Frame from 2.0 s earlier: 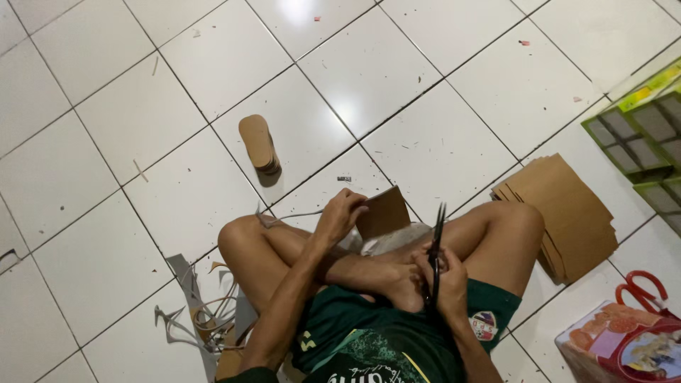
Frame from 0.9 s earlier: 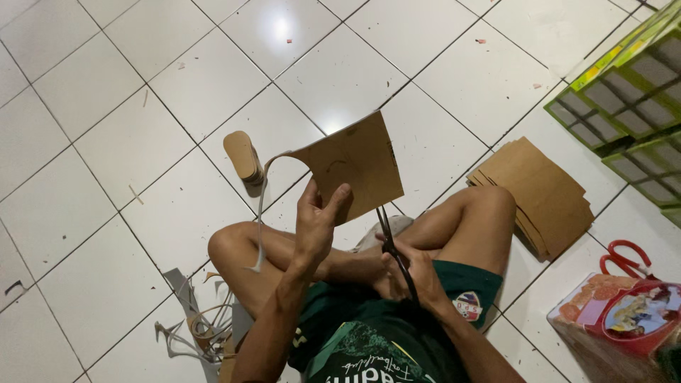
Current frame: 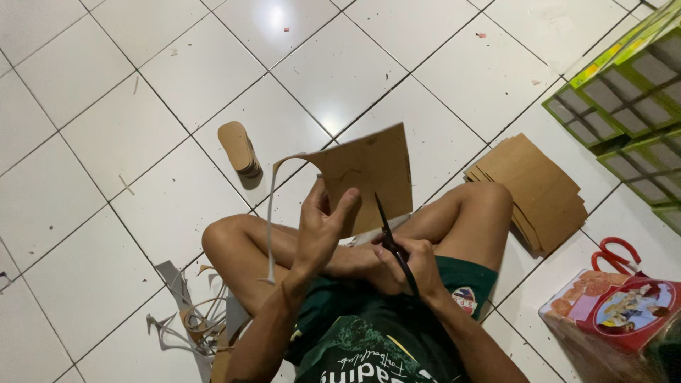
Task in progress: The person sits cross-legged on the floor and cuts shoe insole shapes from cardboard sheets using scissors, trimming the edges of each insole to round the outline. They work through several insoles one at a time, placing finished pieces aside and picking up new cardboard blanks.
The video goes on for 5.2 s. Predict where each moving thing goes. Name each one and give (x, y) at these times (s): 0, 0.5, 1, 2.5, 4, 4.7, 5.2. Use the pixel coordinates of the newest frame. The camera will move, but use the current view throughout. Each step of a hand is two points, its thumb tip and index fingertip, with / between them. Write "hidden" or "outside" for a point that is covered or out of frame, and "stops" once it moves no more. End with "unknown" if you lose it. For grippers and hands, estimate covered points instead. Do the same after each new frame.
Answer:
brown cardboard insole piece: (367, 178) (369, 186) (373, 201) (381, 224) (383, 251) (373, 260) (366, 260)
black scissors: (390, 242) (395, 244) (396, 246) (405, 253) (404, 244) (405, 252) (403, 251)
left hand: (356, 193)/(352, 179) (356, 195)/(353, 185) (361, 203)/(361, 193) (370, 212)/(367, 209) (381, 225)/(377, 223) stops
right hand: (378, 249)/(377, 241) (384, 250)/(385, 245) (385, 253)/(385, 239) (398, 258)/(389, 247) (389, 253)/(388, 244) (394, 258)/(393, 259) (394, 260)/(391, 254)

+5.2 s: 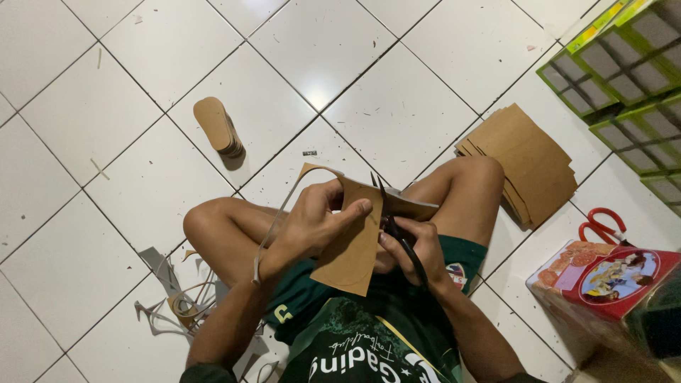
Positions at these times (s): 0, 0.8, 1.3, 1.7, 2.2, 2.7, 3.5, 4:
brown cardboard insole piece: (352, 236) (330, 202) (330, 210) (330, 210) (328, 209) (326, 204) (324, 193) (325, 192)
black scissors: (390, 226) (383, 207) (384, 204) (382, 203) (384, 206) stops
left hand: (369, 203)/(363, 198) (353, 187)/(360, 182) (359, 194)/(341, 169) (360, 194)/(340, 169) (359, 197)/(344, 167) (360, 195)/(349, 164) (356, 189)/(356, 177) (356, 194)/(360, 187)
right hand: (381, 235)/(378, 229) (373, 216)/(370, 215) (373, 217)/(370, 212) (370, 216)/(371, 212) (374, 216)/(378, 223) (378, 220)/(379, 224) (373, 219)/(372, 213) (374, 219)/(375, 216)

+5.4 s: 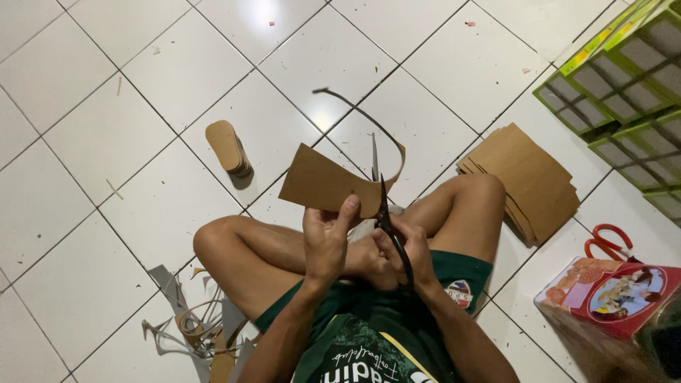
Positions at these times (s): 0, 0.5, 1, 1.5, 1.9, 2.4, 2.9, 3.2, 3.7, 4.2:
brown cardboard insole piece: (328, 185) (326, 187) (328, 182) (330, 178) (333, 176) (335, 175) (347, 185) (349, 188) (351, 189) (359, 202)
black scissors: (385, 221) (384, 225) (388, 231) (388, 236) (390, 238) (386, 238) (386, 237) (390, 239) (392, 240) (396, 242)
left hand: (352, 199)/(352, 196) (351, 205)/(355, 204) (352, 204)/(355, 205) (353, 204)/(353, 208) (353, 204)/(351, 211) (345, 194)/(339, 182) (353, 204)/(348, 184) (356, 205)/(350, 185) (359, 204)/(353, 180) (358, 209)/(351, 179)
right hand: (373, 230)/(373, 225) (375, 236)/(378, 241) (376, 241)/(371, 232) (376, 246)/(374, 241) (377, 249)/(375, 241) (376, 249)/(373, 244) (376, 247)/(377, 244) (378, 247)/(377, 245) (384, 249)/(379, 245) (377, 244)/(375, 235)

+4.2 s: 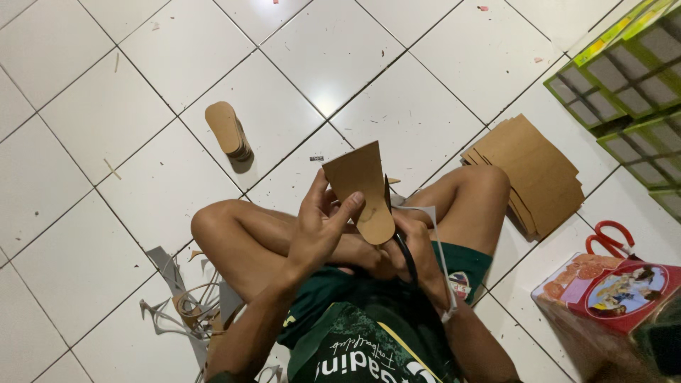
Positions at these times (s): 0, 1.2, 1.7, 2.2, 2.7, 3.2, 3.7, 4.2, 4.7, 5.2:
brown cardboard insole piece: (361, 189) (369, 209) (368, 213) (370, 226) (365, 227) (356, 221) (352, 180) (347, 198) (349, 212) (349, 212)
black scissors: (396, 231) (399, 230) (398, 233) (399, 230) (395, 227) (394, 225) (386, 198) (381, 211) stops
left hand: (359, 196)/(353, 166) (364, 202)/(362, 184) (365, 205)/(364, 186) (371, 215)/(371, 190) (369, 212)/(360, 162) (362, 209)/(352, 155) (336, 172)/(350, 162) (350, 176)/(350, 161) (362, 192)/(358, 166) (361, 195)/(357, 164)
right hand: (377, 233)/(375, 224) (375, 238)/(375, 221) (383, 234)/(376, 219) (385, 233)/(380, 221) (385, 232)/(382, 225) (385, 235)/(382, 231) (374, 204)/(375, 204) (376, 221)/(367, 206) (376, 220)/(370, 207) (378, 225)/(375, 218)

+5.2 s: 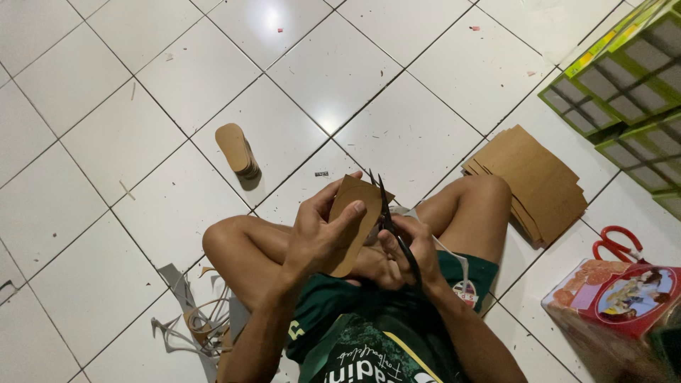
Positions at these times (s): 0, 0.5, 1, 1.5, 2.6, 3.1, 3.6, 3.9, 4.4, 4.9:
brown cardboard insole piece: (352, 222) (347, 210) (342, 200) (343, 208) (339, 205) (338, 200) (333, 201) (331, 193) (326, 193) (331, 201)
left hand: (362, 205)/(358, 176) (347, 198)/(344, 162) (352, 194)/(336, 170) (357, 203)/(337, 178) (354, 207)/(345, 176) (355, 202)/(358, 196) (350, 203)/(351, 194) (347, 195)/(348, 190) (342, 192)/(345, 190) (349, 203)/(353, 199)
right hand: (381, 234)/(379, 229) (381, 228)/(380, 228) (378, 222)/(373, 211) (375, 221)/(374, 214) (380, 232)/(376, 229) (377, 229)/(375, 226) (375, 233)/(373, 225) (380, 232)/(362, 228) (373, 234)/(363, 222) (371, 233)/(370, 234)

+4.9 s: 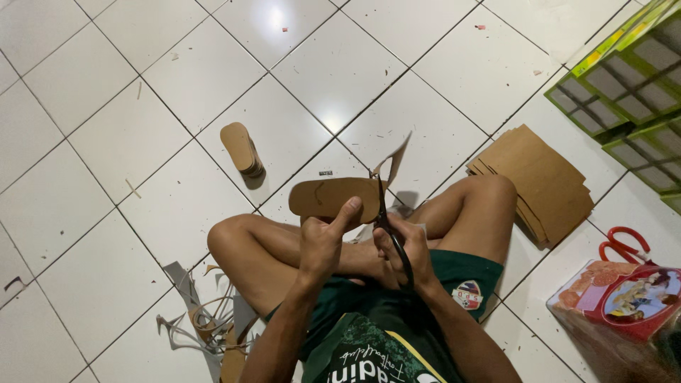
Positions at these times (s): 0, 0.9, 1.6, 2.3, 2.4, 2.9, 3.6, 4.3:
black scissors: (384, 223) (387, 224) (387, 229) (389, 233) (389, 232) (391, 234) (392, 238) (394, 242)
right hand: (375, 232)/(374, 233) (377, 234)/(379, 240) (378, 241)/(376, 241) (377, 244)/(380, 241) (379, 243)/(381, 243) (380, 244)/(380, 241) (380, 251)/(381, 245) (382, 253)/(386, 252)

